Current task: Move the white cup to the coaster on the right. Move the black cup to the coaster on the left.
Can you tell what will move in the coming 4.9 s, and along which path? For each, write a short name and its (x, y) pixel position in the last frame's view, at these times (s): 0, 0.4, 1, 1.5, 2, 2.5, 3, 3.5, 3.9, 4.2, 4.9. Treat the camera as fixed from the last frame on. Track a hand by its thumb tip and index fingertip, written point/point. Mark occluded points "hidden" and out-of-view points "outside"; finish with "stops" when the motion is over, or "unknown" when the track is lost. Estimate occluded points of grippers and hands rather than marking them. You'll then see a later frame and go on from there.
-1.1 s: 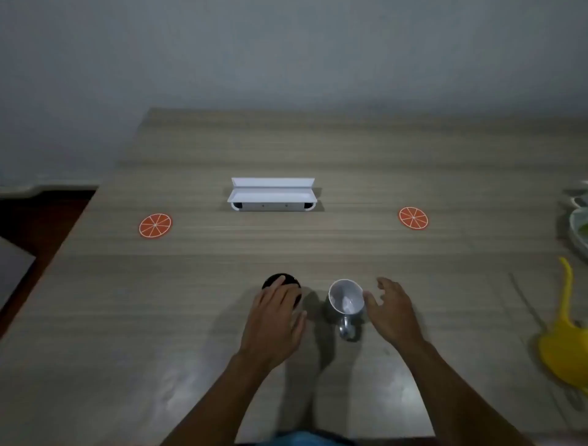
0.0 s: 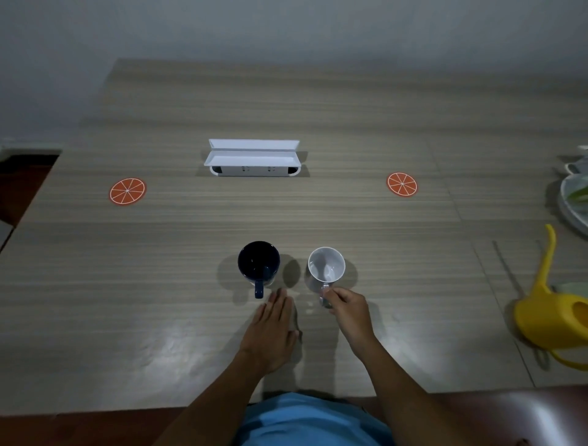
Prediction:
white cup: (326, 270) (331, 267) (377, 244) (392, 195) (415, 166) (410, 171) (411, 173) (408, 177) stops
left hand: (296, 325)/(287, 291) (303, 314)/(298, 288) (334, 270)/(328, 256) (349, 239)/(345, 198) (350, 239)/(343, 197) (351, 239)/(344, 197) (349, 240)/(343, 197) (334, 256)/(327, 225) (301, 313)/(296, 283) (257, 317)/(255, 302) (242, 292)/(242, 293)
right hand: (323, 289)/(320, 301) (334, 288)/(328, 294) (383, 259)/(384, 275) (398, 202)/(397, 218) (418, 172)/(415, 181) (414, 176)/(410, 185) (412, 182)/(408, 189) (376, 262)/(378, 250) (325, 302)/(332, 272) (293, 318)/(324, 277) (271, 322)/(293, 278)

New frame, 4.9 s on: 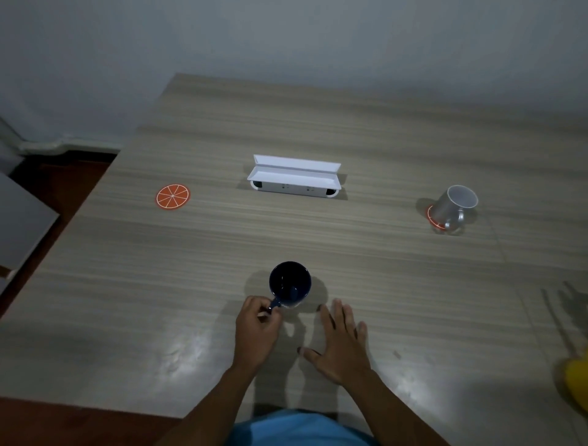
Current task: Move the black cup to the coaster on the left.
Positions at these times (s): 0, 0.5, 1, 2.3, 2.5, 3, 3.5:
black cup: (289, 284) (233, 269) (178, 220) (164, 175) stops
left hand: (276, 311)/(277, 312) (210, 283)/(210, 284) (157, 231)/(154, 231) (154, 187)/(147, 187) (155, 188)/(150, 188) (178, 190)/(140, 181) (178, 182)/(147, 173)
right hand: (301, 345)/(325, 302) (252, 318)/(273, 277) (213, 284)/(243, 251) (204, 270)/(229, 240) stops

